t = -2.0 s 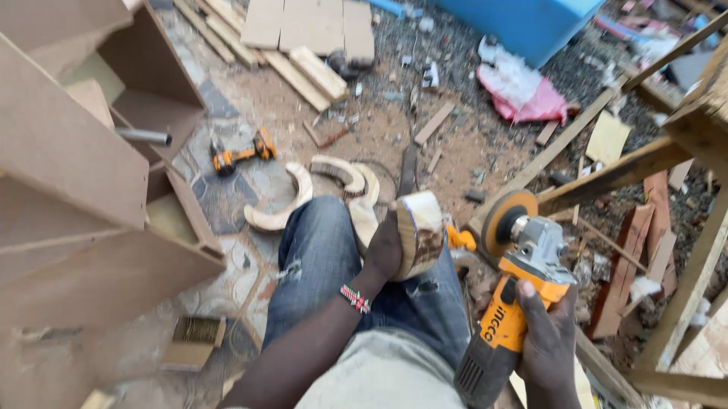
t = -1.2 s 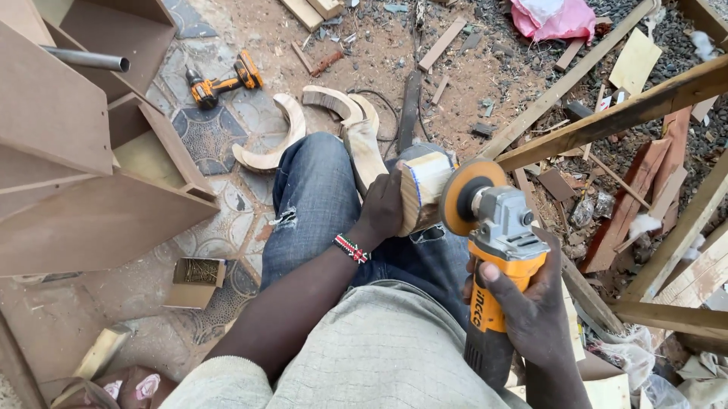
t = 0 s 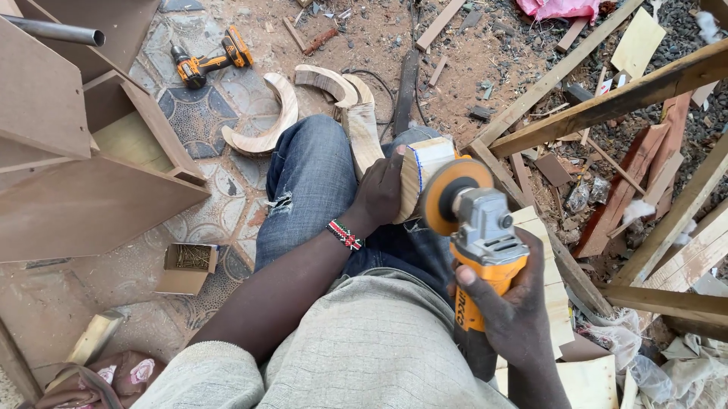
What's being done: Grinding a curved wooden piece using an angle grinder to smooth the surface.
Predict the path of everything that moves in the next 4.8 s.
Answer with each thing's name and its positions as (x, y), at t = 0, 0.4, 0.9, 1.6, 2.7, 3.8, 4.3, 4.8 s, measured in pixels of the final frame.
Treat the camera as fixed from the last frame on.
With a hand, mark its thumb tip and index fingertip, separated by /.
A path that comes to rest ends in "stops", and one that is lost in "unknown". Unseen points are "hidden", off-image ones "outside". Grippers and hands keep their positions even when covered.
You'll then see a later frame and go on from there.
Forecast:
orange angle grinder: (482, 261) (485, 260) (478, 260) (493, 261) (479, 258) (492, 259) (500, 258) (504, 259)
curved wooden piece with blue mark: (411, 182) (411, 182) (409, 181) (412, 181) (412, 185) (415, 192) (416, 191) (418, 201)
left hand: (405, 175)/(400, 145) (404, 173)/(402, 145) (401, 177)/(403, 145) (401, 173)/(402, 141) (406, 177)/(407, 144) (409, 169)/(417, 163) (410, 177)/(413, 155) (414, 182)/(418, 160)
right hand: (464, 273)/(496, 231) (465, 270)/(498, 232) (461, 273)/(493, 232) (475, 268)/(506, 236) (458, 272)/(492, 233) (472, 269)/(502, 233) (485, 262)/(513, 230) (491, 257)/(521, 229)

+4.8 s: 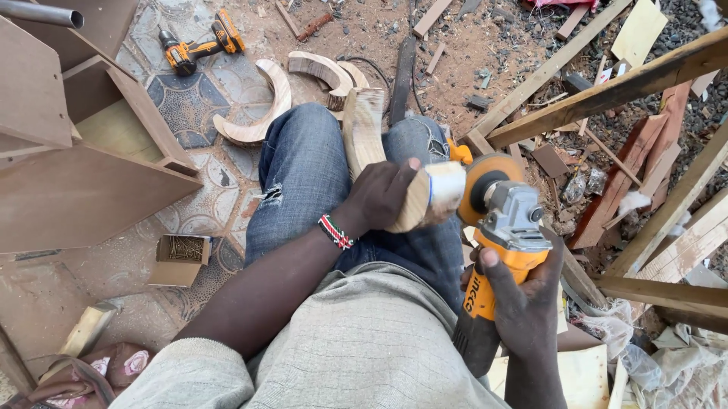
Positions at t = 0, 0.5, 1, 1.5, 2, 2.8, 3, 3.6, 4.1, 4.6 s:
orange angle grinder: (503, 257) (542, 266) (500, 254) (491, 251) (509, 257) (511, 259) (511, 259) (495, 246) (488, 248) (475, 249)
curved wooden piece with blue mark: (416, 195) (413, 180) (411, 178) (409, 178) (413, 183) (411, 178) stops
left hand: (412, 176)/(417, 154) (399, 172)/(403, 140) (397, 168)/(401, 135) (402, 169)/(406, 135) (403, 159)/(413, 147) (417, 161)/(417, 137) (418, 157)/(415, 124) stops
right hand: (490, 255)/(521, 226) (544, 263)/(561, 234) (482, 260)/(516, 230) (466, 267)/(505, 231) (492, 261)/(526, 231) (498, 271)/(525, 235) (496, 272)/(528, 231) (473, 261)/(514, 226) (464, 264)/(507, 228) (451, 269)/(500, 234)

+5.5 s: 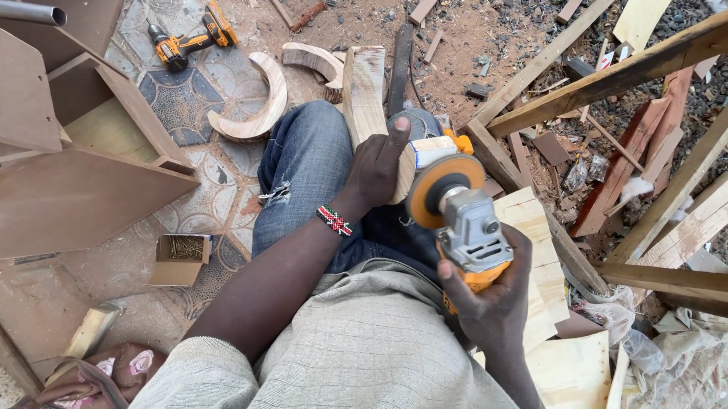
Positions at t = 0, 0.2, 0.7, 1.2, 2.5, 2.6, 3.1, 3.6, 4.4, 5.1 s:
orange angle grinder: (469, 244) (503, 242) (486, 250) (474, 253) (495, 240) (501, 239) (491, 253) (478, 252) (489, 249) (486, 248)
curved wooden piece with blue mark: (405, 168) (405, 169) (402, 166) (400, 158) (405, 174) (404, 172) (403, 164) (402, 163) (408, 180) (411, 190)
left hand: (401, 149)/(407, 118) (402, 149)/(407, 120) (395, 148)/(399, 117) (392, 145)/(392, 108) (405, 159)/(408, 132) (402, 157)/(406, 128) (397, 147)/(400, 116) (399, 147)/(405, 114) (412, 157)/(413, 131) (405, 148)/(419, 176)
right hand: (447, 265)/(496, 228) (487, 249)/(522, 226) (471, 269)/(506, 234) (455, 273)/(499, 237) (469, 256)/(508, 223) (479, 252)/(513, 224) (470, 272)/(513, 237) (457, 271)/(502, 235) (462, 263)/(512, 231) (464, 260)/(509, 230)

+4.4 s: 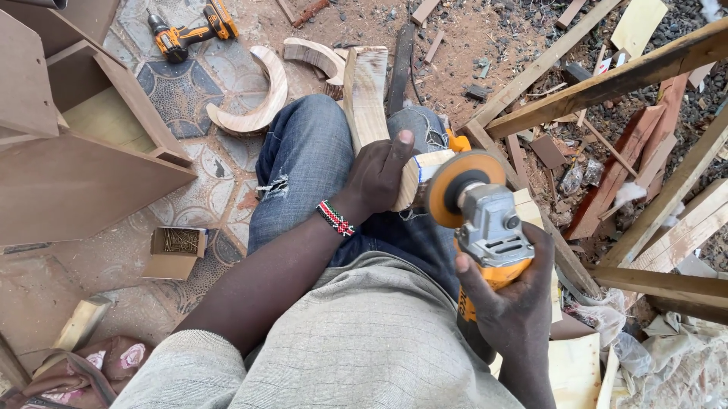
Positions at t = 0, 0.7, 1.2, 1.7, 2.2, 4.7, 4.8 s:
orange angle grinder: (489, 248) (486, 246) (485, 242) (499, 246) (511, 242) hidden (612, 290)
curved wooden piece with blue mark: (408, 177) (412, 187) (412, 187) (415, 192) (418, 190) (417, 187) (415, 183)
left hand: (413, 154)/(416, 128) (409, 144)/(420, 173) (409, 150)/(419, 170) (411, 152)/(421, 174) (411, 151)/(424, 178) (417, 144)/(412, 170) (419, 157)/(422, 143)
right hand: (462, 261)/(512, 231) (464, 258)/(509, 229) (465, 255)/(505, 221) (479, 249)/(516, 217) (488, 246)/(528, 219) unknown

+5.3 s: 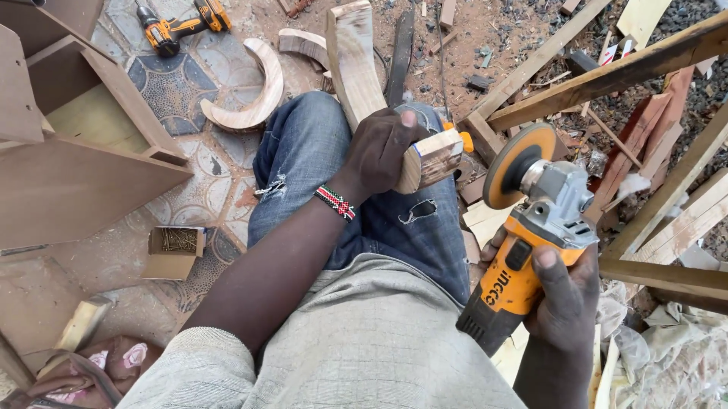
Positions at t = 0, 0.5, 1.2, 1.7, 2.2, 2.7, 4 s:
orange angle grinder: (531, 248) (510, 248) (494, 238) (507, 235) (500, 236) (496, 240) (533, 270)
curved wooden piece with blue mark: (412, 159) (403, 168) (404, 170) (403, 173) (402, 176) (403, 173) (362, 107)
left hand: (409, 119)/(425, 148) (411, 129)/(427, 128) (413, 130)/(425, 139) (405, 122)/(427, 161) (405, 122)/(426, 160) (404, 120)/(425, 160) (410, 126)/(427, 155)
right hand: (539, 253)/(544, 209) (506, 278)/(532, 222) (486, 262)/(525, 210) (510, 248)/(537, 208) (496, 254)/(531, 206) (485, 259)/(528, 210) (548, 277)/(552, 232)

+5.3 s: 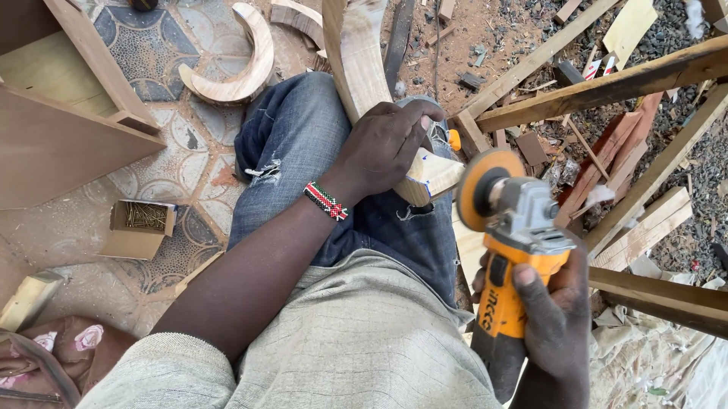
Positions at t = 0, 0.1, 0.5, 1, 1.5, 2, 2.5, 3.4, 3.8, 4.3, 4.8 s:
orange angle grinder: (515, 259) (498, 267) (515, 254) (487, 259) (483, 253) (498, 240) (503, 242) (539, 267) (542, 266) (556, 247) (549, 249)
curved wooden piece with blue mark: (369, 95) (368, 96) (368, 95) (368, 95) (367, 96) (368, 98) (372, 102) (372, 96) (355, 89) (346, 82) (359, 96)
left hand: (421, 122)/(438, 118) (420, 123)/(438, 117) (425, 118)/(439, 119) (424, 117)/(438, 119) (425, 115)/(436, 117) (427, 114)/(439, 118) (428, 118)/(437, 128) (426, 128)/(435, 135) (416, 126)/(423, 113) (400, 136)/(399, 126) (402, 147)/(401, 128)
right hand: (521, 268)/(531, 226) (496, 286)/(515, 233) (530, 259)/(533, 227) (483, 286)/(505, 228) (483, 279)/(504, 223) (512, 262)/(514, 222) (518, 257)/(521, 223) (573, 261)/(556, 240) (566, 260)/(554, 234) (556, 231)/(550, 192) (538, 245)/(536, 200)

